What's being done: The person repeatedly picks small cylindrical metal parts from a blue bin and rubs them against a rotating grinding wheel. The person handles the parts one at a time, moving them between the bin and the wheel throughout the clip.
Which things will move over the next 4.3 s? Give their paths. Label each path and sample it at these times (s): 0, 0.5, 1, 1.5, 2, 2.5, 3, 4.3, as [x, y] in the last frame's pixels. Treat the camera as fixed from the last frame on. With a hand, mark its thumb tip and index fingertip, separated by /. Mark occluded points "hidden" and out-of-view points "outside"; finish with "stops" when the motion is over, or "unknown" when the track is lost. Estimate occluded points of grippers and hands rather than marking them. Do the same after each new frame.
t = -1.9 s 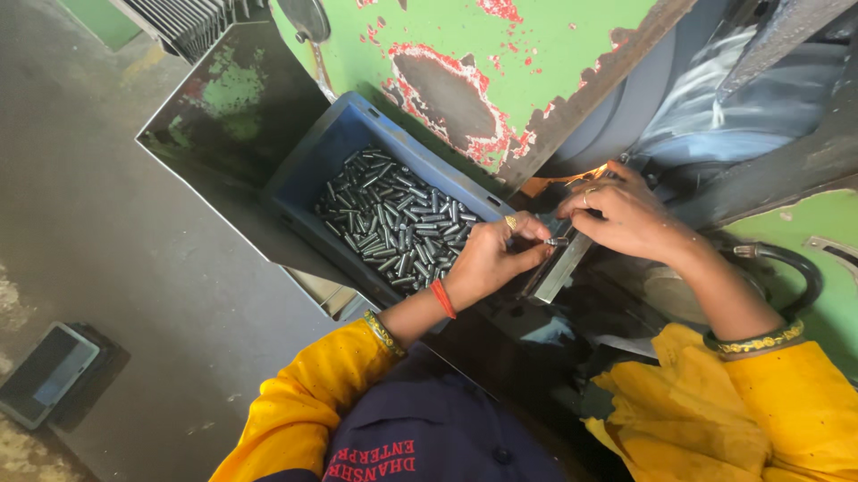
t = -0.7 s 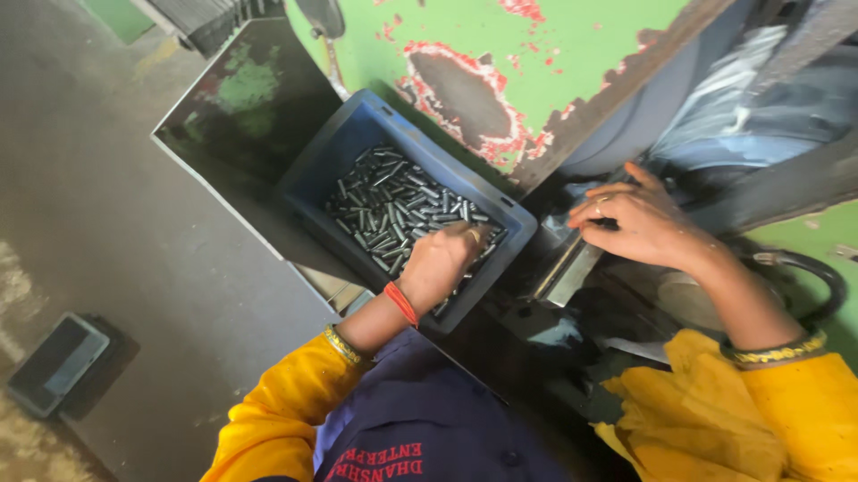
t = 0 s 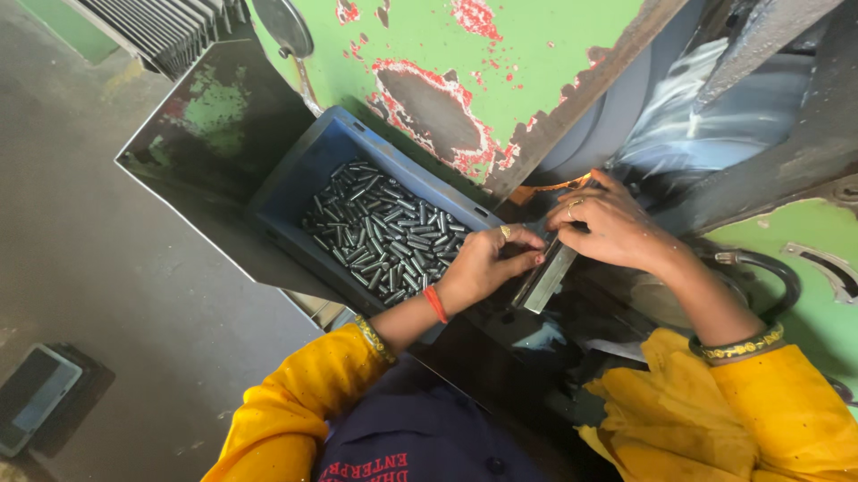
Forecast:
left hand: [539, 260]/[540, 247] [519, 226]/[535, 205] [436, 230]/[413, 201] [443, 241]/[437, 239] [544, 269]/[543, 254] [478, 214]/[486, 199] [460, 251]/[454, 242] [434, 252]/[447, 242]
right hand: [561, 233]/[555, 231] [548, 251]/[547, 230] [558, 238]/[547, 227] [562, 241]/[555, 234] [565, 237]/[559, 230] [555, 259]/[546, 242] [560, 243]/[552, 234] [556, 246]/[547, 237]

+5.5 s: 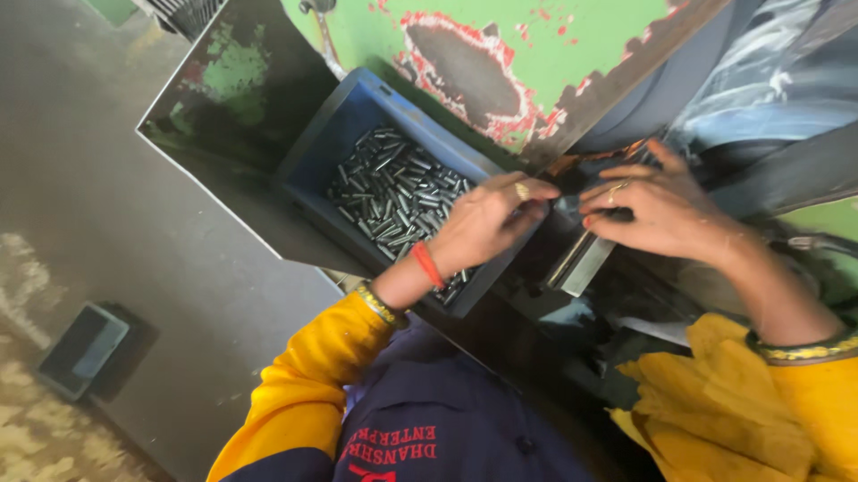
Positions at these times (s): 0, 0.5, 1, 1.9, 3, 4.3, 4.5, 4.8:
small cylindrical metal pin: hidden hidden hidden hidden hidden [570, 236] [579, 251] [579, 250]
left hand: [533, 220]/[545, 202] [486, 243]/[482, 231] [578, 242]/[578, 228] [492, 252]/[495, 234] [467, 225]/[461, 197] [548, 240]/[561, 228] [560, 264]/[568, 251] [569, 258]/[564, 243]
right hand: [591, 231]/[584, 213] [599, 217]/[590, 209] [601, 211]/[592, 204] [590, 230]/[587, 218] stops

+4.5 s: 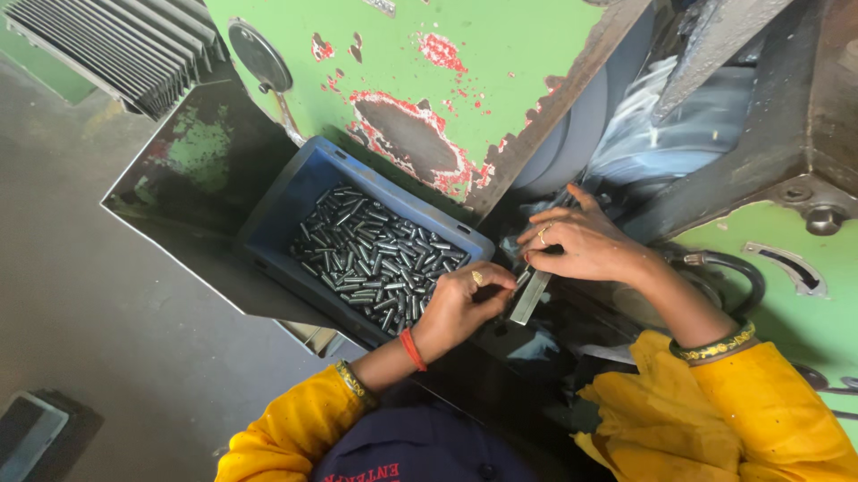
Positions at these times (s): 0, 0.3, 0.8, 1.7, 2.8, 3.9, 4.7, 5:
small cylindrical metal pin: hidden hidden hidden hidden hidden hidden [478, 285] [526, 275]
left hand: [507, 292]/[512, 280] [516, 286]/[510, 272] [514, 296]/[521, 276] [395, 280]/[396, 253] [513, 277]/[517, 266] [404, 309]/[414, 300] [471, 288]/[466, 274] [522, 285]/[520, 271]

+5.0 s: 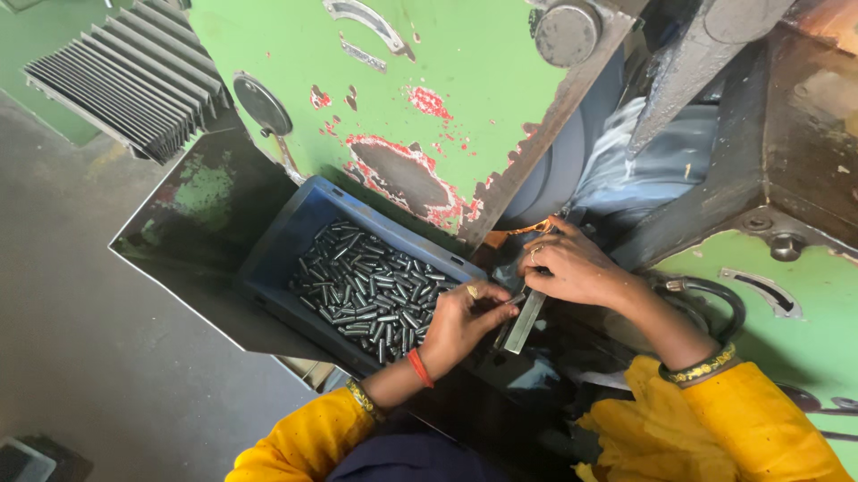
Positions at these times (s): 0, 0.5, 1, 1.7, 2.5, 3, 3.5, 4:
left hand: [513, 309]/[510, 296] [486, 304]/[498, 273] [430, 288]/[396, 240] [411, 315]/[426, 302] [511, 309]/[508, 294] [506, 310]/[509, 299] [421, 283]/[417, 276] [396, 314]/[401, 306]
right hand: [531, 281]/[529, 274] [520, 295]/[519, 283] [523, 287]/[519, 284] [525, 287]/[520, 280] [527, 282]/[525, 274] [521, 285]/[515, 275] [521, 292]/[515, 285] [526, 285]/[523, 281]

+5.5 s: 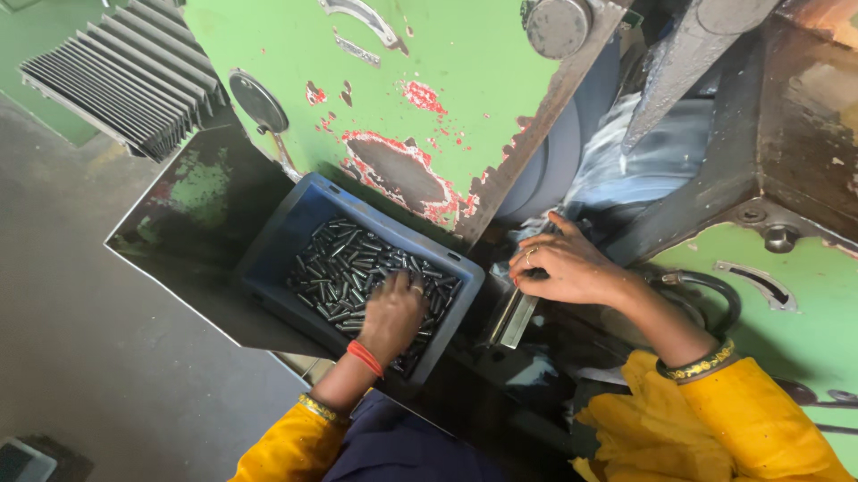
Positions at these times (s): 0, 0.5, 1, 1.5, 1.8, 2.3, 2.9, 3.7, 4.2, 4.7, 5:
left hand: [416, 297]/[415, 273] [428, 305]/[429, 284] [494, 300]/[495, 287] [500, 306]/[508, 295] [494, 298]/[511, 277] [419, 324]/[419, 319] [398, 329]/[407, 322] [503, 306]/[504, 294] [455, 300]/[466, 284] [408, 323]/[408, 317] [473, 317]/[474, 301]

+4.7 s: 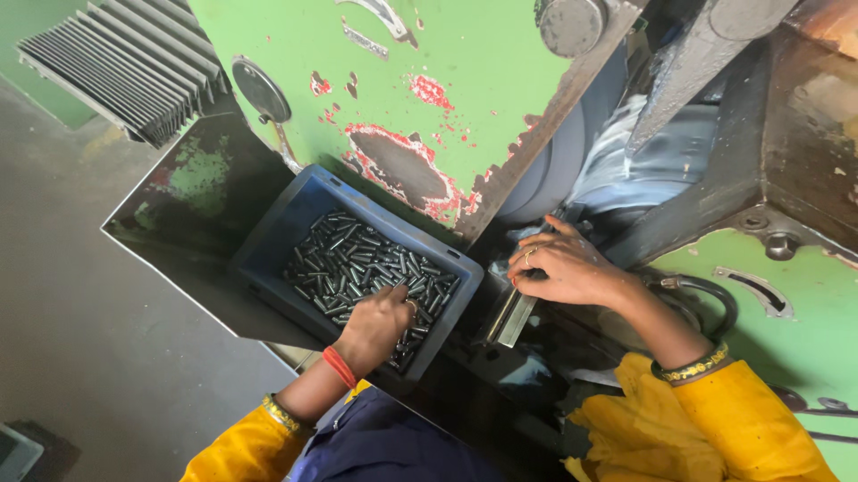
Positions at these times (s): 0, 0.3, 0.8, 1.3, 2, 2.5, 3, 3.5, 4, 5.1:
small cylindrical metal pin: hidden [482, 302] [508, 303] hidden hidden hidden hidden hidden hidden hidden
left hand: [408, 319]/[407, 313] [473, 313]/[474, 298] [493, 319]/[502, 302] [492, 296]/[494, 268] [390, 306]/[386, 309] [504, 307]/[499, 300] [496, 313]/[506, 300] [463, 291]/[469, 279] [399, 331]/[405, 324] [504, 315]/[501, 299]

